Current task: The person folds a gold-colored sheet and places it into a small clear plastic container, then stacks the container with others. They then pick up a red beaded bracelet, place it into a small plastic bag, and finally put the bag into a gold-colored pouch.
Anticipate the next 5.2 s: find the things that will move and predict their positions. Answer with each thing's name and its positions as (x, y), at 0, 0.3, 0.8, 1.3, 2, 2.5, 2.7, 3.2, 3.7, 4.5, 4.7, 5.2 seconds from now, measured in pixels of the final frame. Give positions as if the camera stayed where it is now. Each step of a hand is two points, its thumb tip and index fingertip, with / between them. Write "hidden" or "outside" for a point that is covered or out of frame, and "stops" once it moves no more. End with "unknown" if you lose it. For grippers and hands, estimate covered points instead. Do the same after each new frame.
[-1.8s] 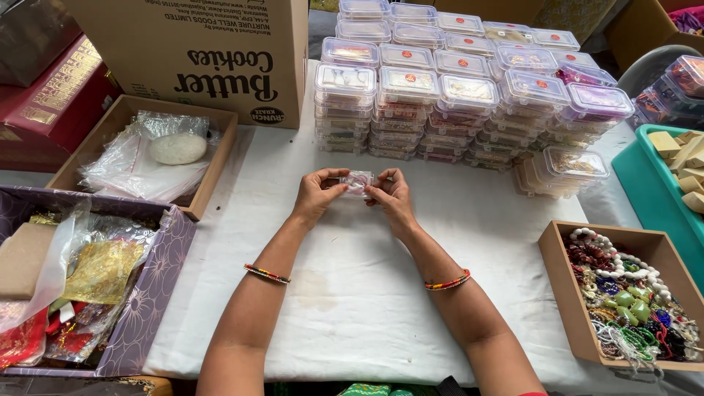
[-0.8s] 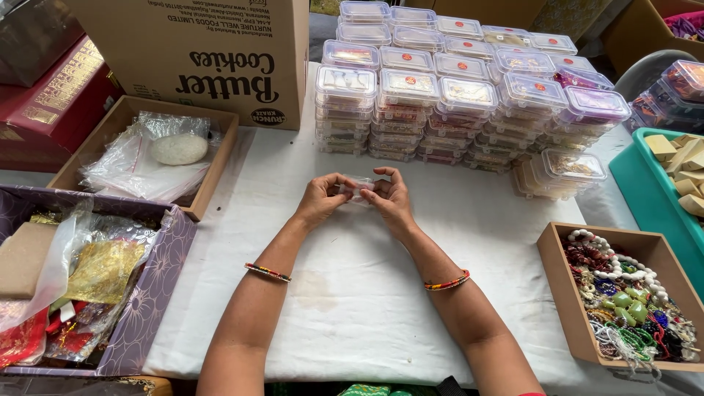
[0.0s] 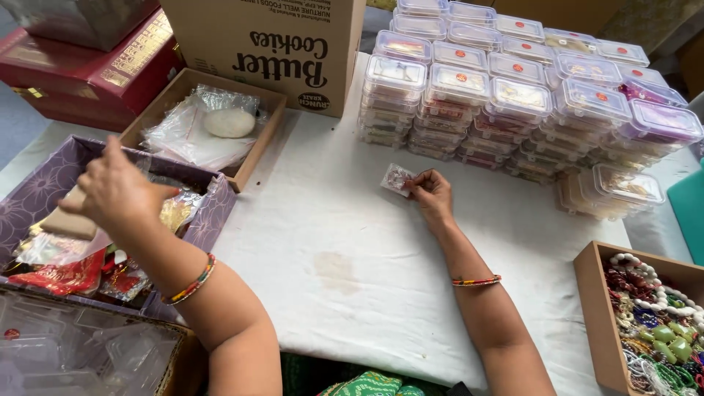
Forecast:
small clear plastic bag with red bracelet: (398, 179) (397, 178) (396, 179) (396, 181) (402, 183) (420, 161) (419, 161) (400, 181) (401, 176) hidden hidden hidden
gold drawstring pouch: (173, 212) (173, 212) (164, 222) (177, 217) (376, 182) (375, 170) (374, 165) (373, 160) (375, 148) (390, 150) (387, 154) (394, 162)
left hand: (181, 191)/(108, 138) (157, 193)/(104, 172) (155, 233)/(129, 213) (149, 219)/(154, 201) (366, 158)/(365, 145) (392, 208)/(388, 186) (385, 188)/(386, 186) (376, 172)/(381, 169) (381, 167)/(397, 152) (389, 152)/(367, 141) (395, 161)/(386, 144) (400, 170)/(393, 155)
right hand: (408, 181)/(414, 181) (407, 180)/(414, 182) (407, 179)/(413, 181) (406, 181)/(411, 182) (406, 179)/(411, 179) (428, 168)/(433, 171) (429, 166)/(434, 170) (416, 176)/(421, 170) (413, 174)/(421, 168) (413, 174)/(421, 165) (403, 179)/(417, 165) (409, 184)/(417, 155)

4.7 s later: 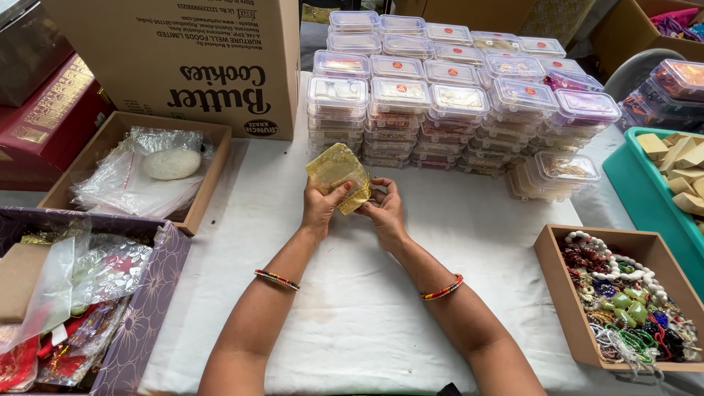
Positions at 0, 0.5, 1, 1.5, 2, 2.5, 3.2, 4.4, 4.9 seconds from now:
gold drawstring pouch: (339, 177) (348, 184) (348, 188) (359, 197) (361, 195) (360, 195) (353, 209) (350, 203) (349, 200)
left hand: (349, 183)/(337, 166) (355, 190)/(346, 175) (352, 196)/(345, 171) (357, 192)/(359, 189) (355, 186)/(357, 187) (357, 193)/(356, 181) (350, 207)/(353, 201) (343, 188)/(342, 184) (338, 187)/(339, 174)
right hand: (360, 198)/(372, 181) (366, 202)/(369, 174) (357, 214)/(356, 194) (368, 189)/(370, 177) (370, 189)/(368, 188) (368, 193)/(366, 186) (366, 207)/(360, 198) (368, 194)/(368, 186) (373, 187)/(373, 177)

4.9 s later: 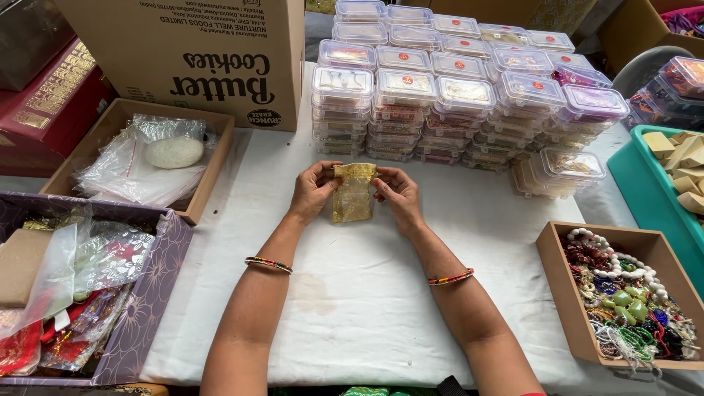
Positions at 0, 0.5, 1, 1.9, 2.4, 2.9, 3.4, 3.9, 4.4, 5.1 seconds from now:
left hand: (342, 179)/(343, 166) (340, 174)/(342, 172) (334, 175)/(331, 175) (334, 199)/(348, 189) (339, 201)/(346, 198) (348, 200)/(347, 192) (345, 189)/(358, 177) (357, 194)/(360, 182) (350, 188)/(359, 181) (354, 189)/(357, 176)
right hand: (377, 180)/(378, 170) (390, 173)/(389, 174) (393, 170)/(392, 171) (353, 209)/(356, 184) (360, 210)/(358, 202) (372, 189)/(374, 185) (375, 181)/(382, 181) (359, 194)/(359, 186) (375, 189)/(383, 171) (360, 202)/(368, 167)

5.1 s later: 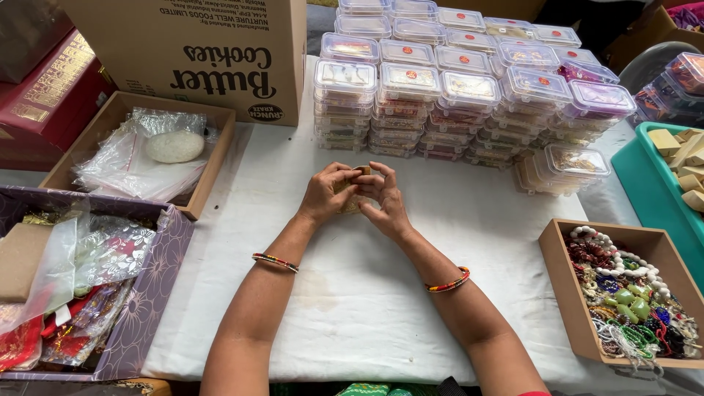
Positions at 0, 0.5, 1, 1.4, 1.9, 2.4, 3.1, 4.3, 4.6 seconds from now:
left hand: (356, 186)/(360, 172) (351, 182)/(359, 177) (347, 190)/(351, 186) (350, 195)/(350, 187) (346, 204)/(351, 195) (355, 199)/(349, 191) (354, 183)/(355, 174) (350, 181)/(342, 168) (345, 192)/(360, 189)
right hand: (362, 199)/(371, 164) (377, 185)/(391, 163) (377, 184)/(375, 184) (363, 211)/(360, 201) (361, 221)/(355, 198) (369, 201)/(366, 192) (370, 186)/(367, 180) (370, 182)/(367, 176) (373, 179)/(374, 175)

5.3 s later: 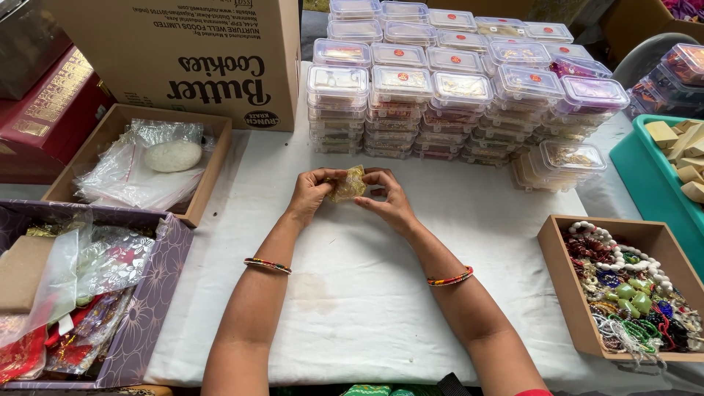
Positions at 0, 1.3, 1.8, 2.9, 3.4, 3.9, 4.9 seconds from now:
gold drawstring pouch: (349, 185) (349, 193) (359, 192) (385, 194) (381, 198) (384, 196) (407, 175)
small clear plastic container with lid: hidden hidden hidden hidden hidden outside (344, 199)
left hand: (334, 185)/(346, 173) (338, 185)/(342, 170) (345, 188)/(336, 168) (65, 274)/(50, 250) unknown
right hand: (354, 198)/(363, 182) (367, 182)/(374, 172) (362, 187)/(362, 186) (394, 183)/(392, 186) (391, 186)/(390, 189) (393, 184)/(392, 186) (417, 173)/(417, 175)

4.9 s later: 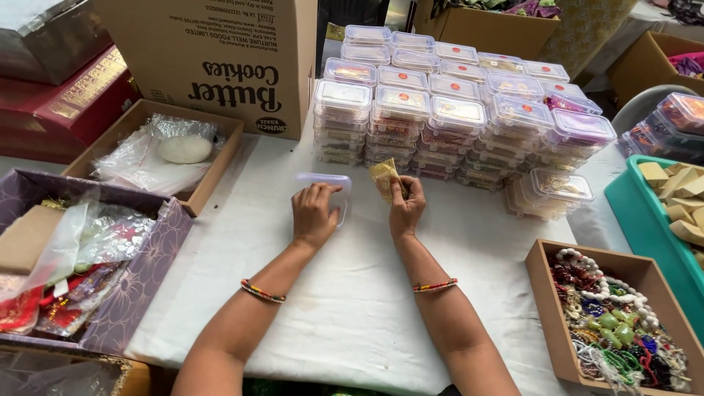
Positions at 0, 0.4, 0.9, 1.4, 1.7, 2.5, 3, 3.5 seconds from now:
gold drawstring pouch: (385, 179) (337, 195) (347, 209) (346, 216) (350, 207) (351, 209) hidden hidden
small clear plastic container with lid: (326, 196) (335, 192) (355, 204) (357, 209) (354, 203) (354, 207) (353, 209) (356, 194)
left hand: (340, 204)/(341, 188) (347, 214)/(326, 178) (347, 236)/(338, 171) (353, 241)/(351, 212) (351, 219)/(348, 212) (356, 221)/(341, 198) (352, 223)/(347, 195) (351, 196)/(344, 177)
right hand: (394, 178)/(395, 180) (349, 199)/(351, 193) (354, 202)/(356, 198) (356, 212)/(361, 201) (353, 200)/(356, 193) (375, 189)/(392, 166) (371, 194)/(368, 191) (359, 206)/(375, 171)

